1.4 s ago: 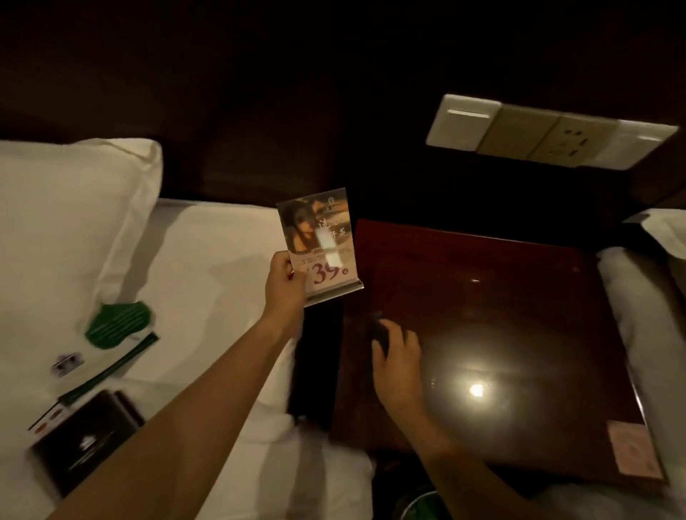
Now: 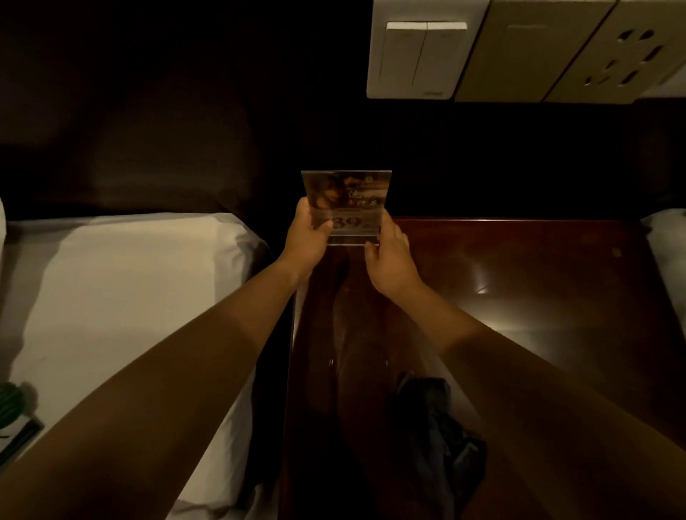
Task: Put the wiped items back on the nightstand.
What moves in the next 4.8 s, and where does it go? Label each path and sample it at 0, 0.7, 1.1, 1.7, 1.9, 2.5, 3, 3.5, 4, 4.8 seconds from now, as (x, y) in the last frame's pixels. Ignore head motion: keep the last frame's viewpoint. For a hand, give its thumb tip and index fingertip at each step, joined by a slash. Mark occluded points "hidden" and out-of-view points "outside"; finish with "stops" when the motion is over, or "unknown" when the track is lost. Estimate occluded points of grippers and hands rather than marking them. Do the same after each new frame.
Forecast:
white card with green leaf: (13, 420) (13, 420) (13, 420) (30, 406) (103, 351) (441, 266) (455, 223) (460, 221) (465, 216) (465, 216)
left hand: (330, 222)/(327, 201) (115, 374)/(120, 354) outside outside outside (395, 290)/(397, 242) (421, 241)/(424, 200) (427, 239)/(423, 192) (346, 280)/(349, 262) outside
right hand: (369, 240)/(381, 205) (175, 358)/(196, 329) (0, 456)/(35, 410) (21, 410)/(25, 390) (105, 354)/(110, 316) (509, 287)/(518, 251) (514, 245)/(521, 205) (513, 243)/(531, 221) (398, 281)/(407, 261) outside/(43, 508)

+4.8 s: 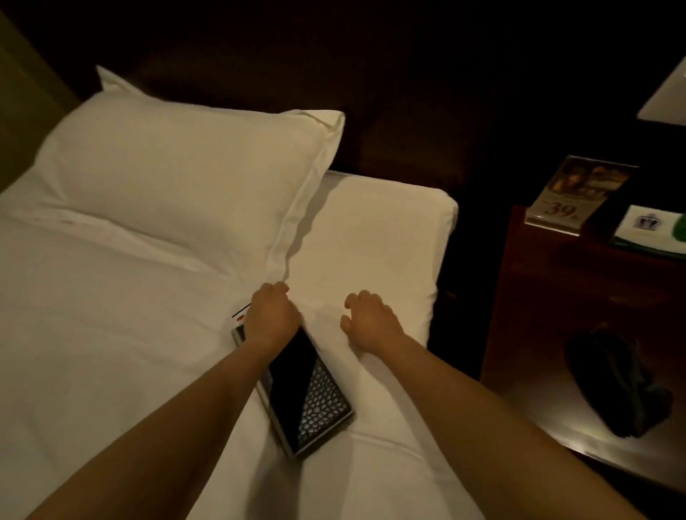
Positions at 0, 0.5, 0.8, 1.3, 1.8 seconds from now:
black leather box holding a remote: (298, 384) (298, 378) (340, 344) (532, 301) (540, 286)
left hand: (286, 301)/(283, 288) (269, 346)/(251, 352) (322, 304)/(297, 303) (528, 262)/(504, 245) (543, 253)/(522, 245)
right hand: (345, 315)/(350, 304) (308, 343)/(318, 347) (370, 303)/(367, 311) (577, 281)/(566, 284) (587, 278)/(575, 277)

